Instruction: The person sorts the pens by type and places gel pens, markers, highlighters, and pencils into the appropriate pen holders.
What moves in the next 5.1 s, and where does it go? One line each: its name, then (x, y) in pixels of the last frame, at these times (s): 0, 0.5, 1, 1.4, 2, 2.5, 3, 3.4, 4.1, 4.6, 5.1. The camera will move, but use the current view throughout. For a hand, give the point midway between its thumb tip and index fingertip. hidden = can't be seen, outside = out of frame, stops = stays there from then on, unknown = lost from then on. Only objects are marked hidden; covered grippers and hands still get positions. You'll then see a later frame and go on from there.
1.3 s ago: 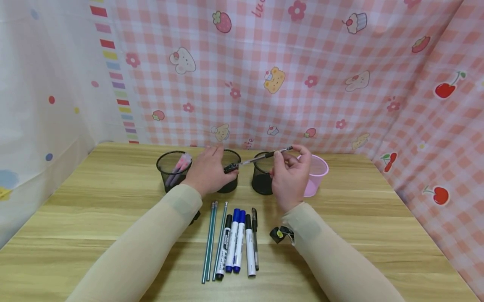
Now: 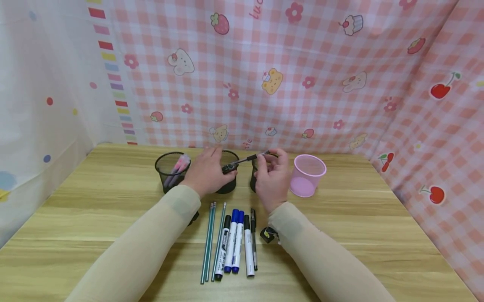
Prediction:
clear gel pen with black cap: (245, 160) (236, 163) (232, 166) (232, 166) (228, 168) hidden hidden hidden hidden hidden hidden
right hand: (261, 152) (249, 157) (245, 160) (243, 160) (239, 163) (243, 189) (251, 212) stops

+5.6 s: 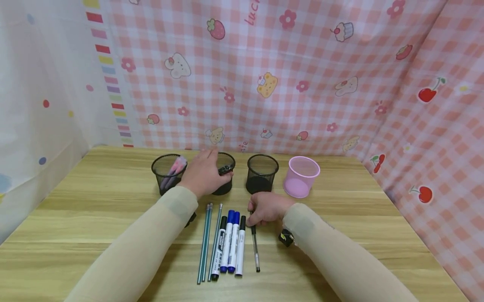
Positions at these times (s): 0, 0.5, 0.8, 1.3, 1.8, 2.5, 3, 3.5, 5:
clear gel pen with black cap: (255, 240) (258, 239) (264, 232) (260, 216) (254, 200) (253, 175) (259, 162) (260, 156) (252, 160)
right hand: (248, 217) (249, 215) (249, 209) (247, 192) (250, 176) (265, 158) (274, 151) (277, 147) (267, 155)

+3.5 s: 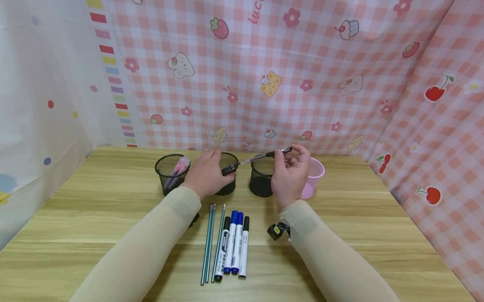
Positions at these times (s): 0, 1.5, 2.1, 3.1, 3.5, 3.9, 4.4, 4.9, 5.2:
clear gel pen with black cap: (264, 156) (255, 160) (245, 164) (232, 168) stops
right hand: (281, 147) (271, 155) (260, 158) (244, 163) (243, 160) (241, 160) (239, 164) (249, 162) (253, 159)

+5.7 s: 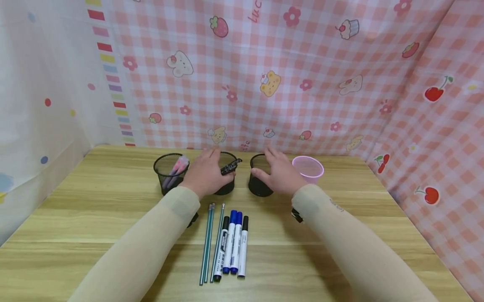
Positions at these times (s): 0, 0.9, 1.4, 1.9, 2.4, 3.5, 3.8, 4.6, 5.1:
teal pencil: (206, 243) (206, 243) (206, 243) (206, 243) (206, 243) (205, 244) (198, 245) (191, 245) (193, 234)
left hand: (227, 160) (228, 160) (229, 155) (222, 176) (213, 204) (211, 212) (208, 212) (207, 210) (211, 196)

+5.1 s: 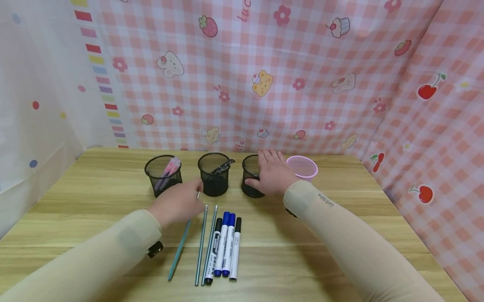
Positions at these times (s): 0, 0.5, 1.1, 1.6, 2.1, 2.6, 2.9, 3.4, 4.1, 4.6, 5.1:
teal pencil: (185, 236) (197, 222) (211, 192) (213, 164) (223, 157) (237, 165) (240, 167) (247, 169) stops
left hand: (204, 197) (205, 183) (202, 159) (189, 145) (197, 144) (212, 152) (216, 153) (222, 159) (224, 170) (214, 196) (212, 207)

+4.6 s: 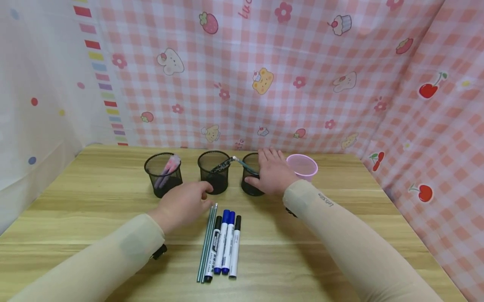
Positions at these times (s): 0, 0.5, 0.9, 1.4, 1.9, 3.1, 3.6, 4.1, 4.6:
teal pencil: (206, 242) (206, 242) (206, 241) (195, 240) (194, 239) (193, 233) (199, 225) (207, 211) (211, 193)
left hand: (214, 194) (212, 205) (212, 207) (211, 207) (209, 208) (211, 199) (211, 189) (207, 177) (200, 163)

